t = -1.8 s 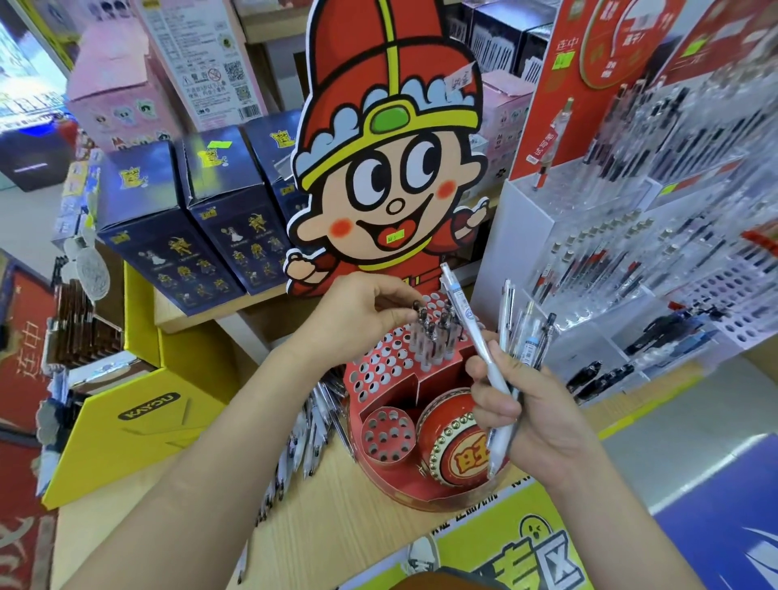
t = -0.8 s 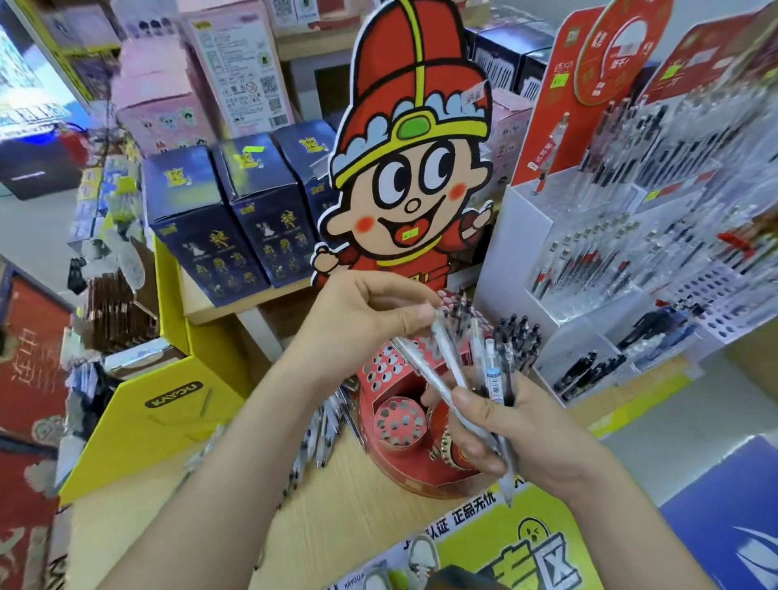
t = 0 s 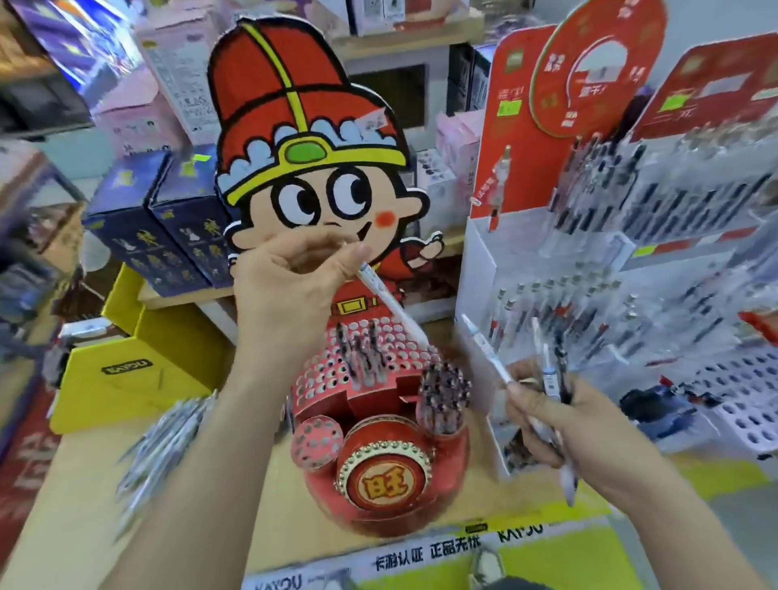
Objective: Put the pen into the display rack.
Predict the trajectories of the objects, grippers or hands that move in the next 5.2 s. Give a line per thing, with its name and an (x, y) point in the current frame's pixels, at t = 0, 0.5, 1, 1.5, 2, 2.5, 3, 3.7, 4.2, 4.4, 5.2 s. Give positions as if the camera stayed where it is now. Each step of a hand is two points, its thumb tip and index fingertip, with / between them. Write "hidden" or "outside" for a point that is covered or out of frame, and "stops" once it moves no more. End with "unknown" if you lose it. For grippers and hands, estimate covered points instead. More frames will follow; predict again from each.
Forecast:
small bunch of pens: (556, 395) (595, 391) (677, 420) outside outside outside outside outside outside outside outside
white pen with blue label: (391, 304) (490, 354) (590, 355) (726, 303) (720, 317) (721, 311) (712, 322) (768, 339) outside outside hidden
white pen with blue label: (496, 364) (543, 360) (604, 367) outside outside outside outside (775, 330) outside outside outside
left hand: (368, 242)/(361, 238) (441, 288)/(448, 287) (567, 318)/(561, 309) (696, 272)/(702, 254) (716, 288)/(711, 272) (718, 285)/(731, 264) (725, 287)/(711, 276) (758, 258)/(740, 277) outside outside outside
right hand: (504, 387)/(501, 387) (546, 378)/(546, 379) (615, 404)/(604, 400) outside outside outside outside/(761, 358) (753, 369)/(750, 373) outside outside outside

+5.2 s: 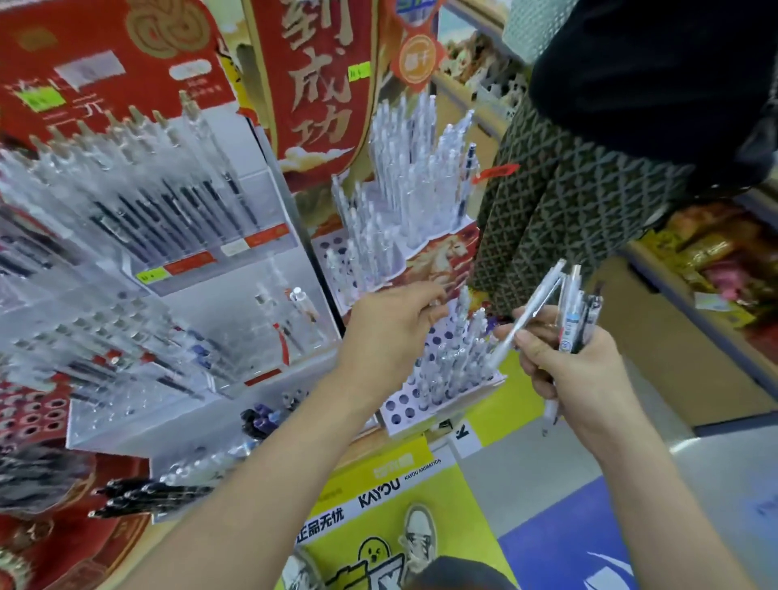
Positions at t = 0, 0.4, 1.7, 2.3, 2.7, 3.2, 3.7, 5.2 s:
small bunch of pens: (570, 335) (579, 331) (547, 331) (561, 323) (545, 334) (543, 335) (541, 338) (226, 369)
white pen with blue label: (525, 316) (533, 313) (492, 319) (441, 282) (452, 300) hidden hidden hidden
clear pen with red band: hidden hidden (534, 310) (556, 312) (534, 325) (521, 331) (511, 331) outside
black and grey pen: (590, 324) (598, 320) (564, 312) (579, 319) (564, 330) (562, 331) (553, 331) (241, 350)
white pen with blue label: hidden hidden hidden hidden hidden (541, 337) (531, 347) (214, 380)
left hand: (441, 305)/(436, 303) (449, 297)/(443, 294) (455, 259)/(469, 246) (438, 261)/(440, 246) (451, 298)/(448, 288) (449, 309)/(444, 308) (435, 308)/(461, 305) outside
right hand: (520, 334)/(517, 320) (525, 330)/(525, 317) (499, 327)/(486, 323) (540, 297)/(518, 292) (525, 302)/(498, 297) (522, 301)/(502, 292) (507, 310)/(495, 301) (200, 344)/(154, 351)

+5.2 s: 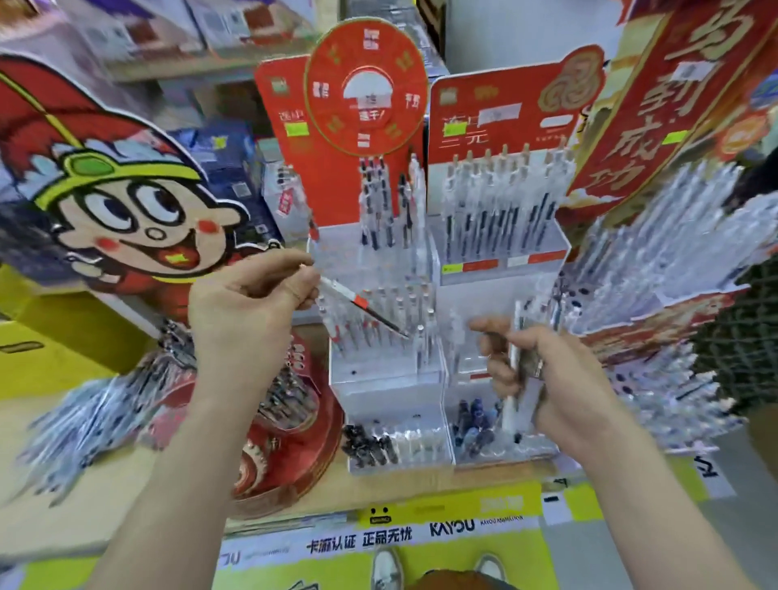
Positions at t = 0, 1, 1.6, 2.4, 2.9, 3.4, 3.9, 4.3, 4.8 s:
small bunch of pens: (528, 359) (540, 380) (533, 379) (447, 315) (448, 308) (492, 306) (472, 317) (502, 350) hidden
clear pen with red band: (356, 300) (425, 335) (428, 341) (421, 341) (403, 333) (420, 341) (424, 343) hidden hidden
black and grey pen: (547, 347) (558, 371) (553, 367) (449, 316) (451, 310) (495, 309) (475, 318) (509, 366) (498, 407)
white pen with blue label: (513, 365) (531, 387) (527, 387) hidden hidden hidden hidden (497, 349) (468, 414)
left hand: (310, 266)/(315, 255) (436, 303)/(434, 293) (440, 317)/(433, 318) (408, 341)/(431, 308) (364, 312)/(399, 301) (428, 325)/(428, 307) (434, 336)/(435, 311) (440, 341)/(432, 310) (465, 331)/(479, 316)
right hand: (501, 333)/(467, 328) (515, 343)/(496, 322) (508, 343)/(486, 329) (421, 319)/(425, 307) (420, 319)/(422, 310) (458, 310)/(445, 300) (442, 326)/(441, 321) (483, 315)/(459, 307) (465, 371)/(425, 359)

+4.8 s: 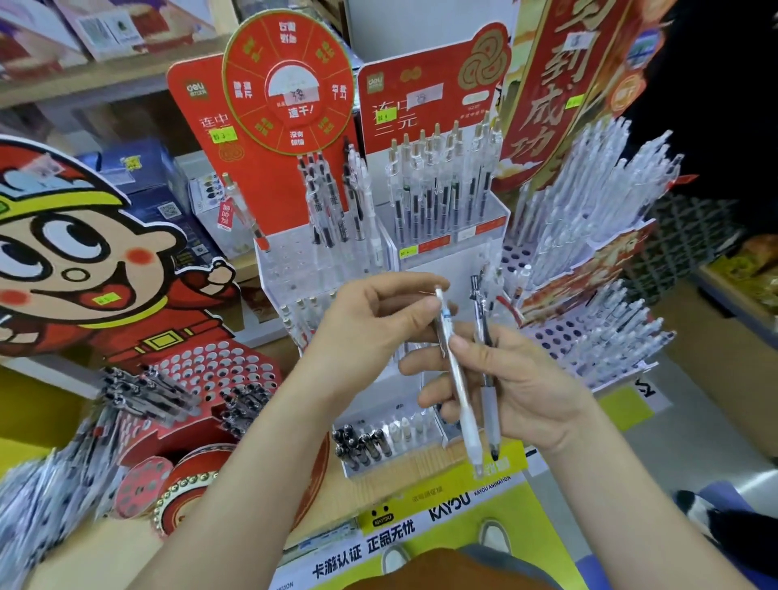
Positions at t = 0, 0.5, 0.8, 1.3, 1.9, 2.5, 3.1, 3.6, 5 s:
black and grey pen: (486, 365) (433, 382) (402, 393) (263, 392) (194, 349) hidden hidden hidden hidden
white pen with blue label: (459, 380) (360, 333) (273, 395) (195, 412) hidden hidden (133, 436) (319, 367) (620, 287)
left hand: (439, 304)/(448, 287) (307, 286)/(307, 279) (281, 314)/(305, 293) (254, 391)/(246, 395) (140, 385)/(143, 361) (138, 360)/(149, 349) (91, 351)/(120, 322) (261, 298)/(297, 283) (599, 274)/(604, 259)
right hand: (448, 340)/(410, 337) (396, 344)/(373, 376) (392, 354)/(352, 357) (261, 425)/(244, 437) (189, 338)/(182, 317) (179, 382)/(166, 377) (189, 364)/(184, 370) (334, 386)/(327, 379) (693, 300)/(690, 286)

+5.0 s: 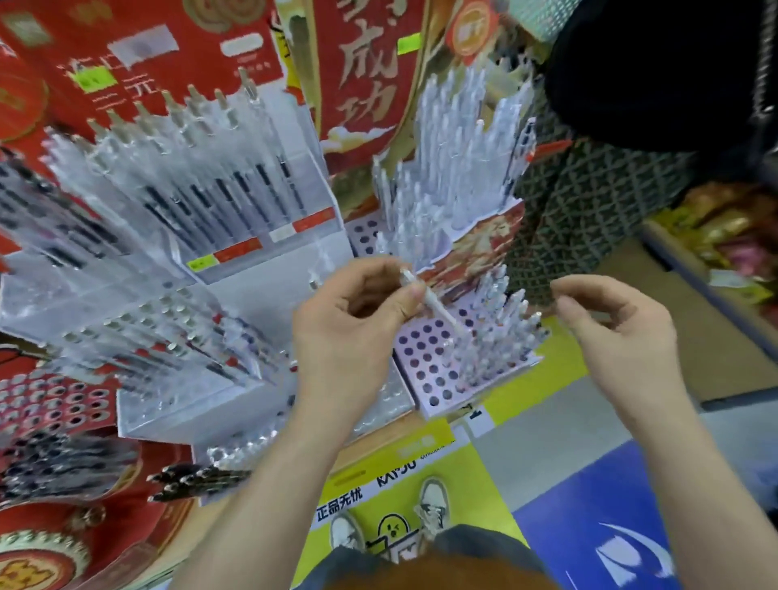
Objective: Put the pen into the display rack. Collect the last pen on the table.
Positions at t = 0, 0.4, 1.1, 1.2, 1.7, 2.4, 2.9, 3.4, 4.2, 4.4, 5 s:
white pen with blue label: (438, 307) (492, 305) hidden hidden hidden hidden hidden hidden hidden hidden hidden
left hand: (419, 289)/(415, 273) (493, 291)/(493, 281) (510, 307)/(509, 313) (510, 310)/(510, 311) (364, 386)/(374, 358) outside outside outside outside outside outside
right hand: (558, 301)/(548, 287) (549, 310)/(531, 294) (534, 312)/(518, 291) (531, 313)/(516, 290) (423, 329)/(400, 328) outside outside outside outside outside outside

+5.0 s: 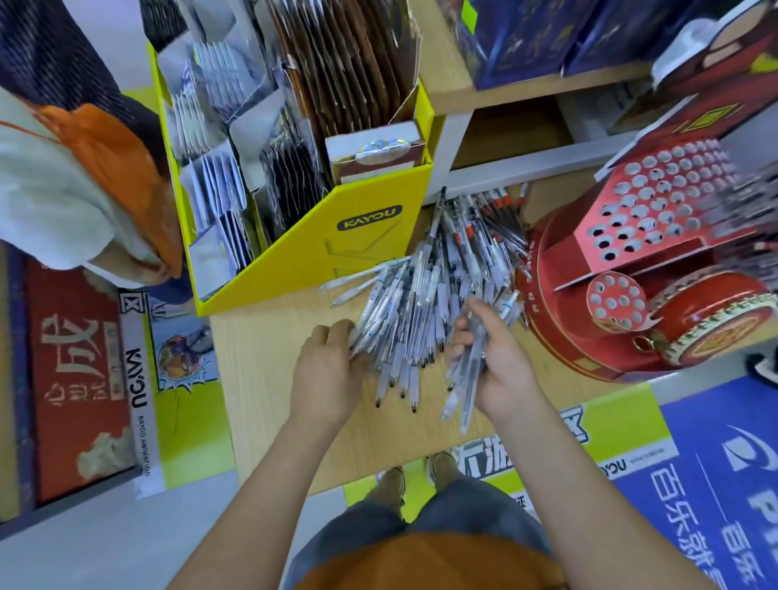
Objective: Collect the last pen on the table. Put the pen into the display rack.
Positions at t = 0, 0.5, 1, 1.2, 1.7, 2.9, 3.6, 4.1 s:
large bunch of clear pens: (477, 359) (458, 342) (502, 311) (531, 316) (702, 313) outside outside outside
white pen with blue label: hidden (402, 304) (460, 310) (484, 319) (536, 340) outside outside outside
left hand: (360, 360)/(352, 335) (387, 341)/(397, 350) (459, 352)/(439, 362) (478, 361)/(453, 381) (546, 388)/(530, 405) outside outside outside
right hand: (463, 298)/(461, 302) (467, 278)/(455, 299) (519, 262)/(463, 284) (538, 268)/(499, 283) (660, 277)/(680, 288) outside outside outside

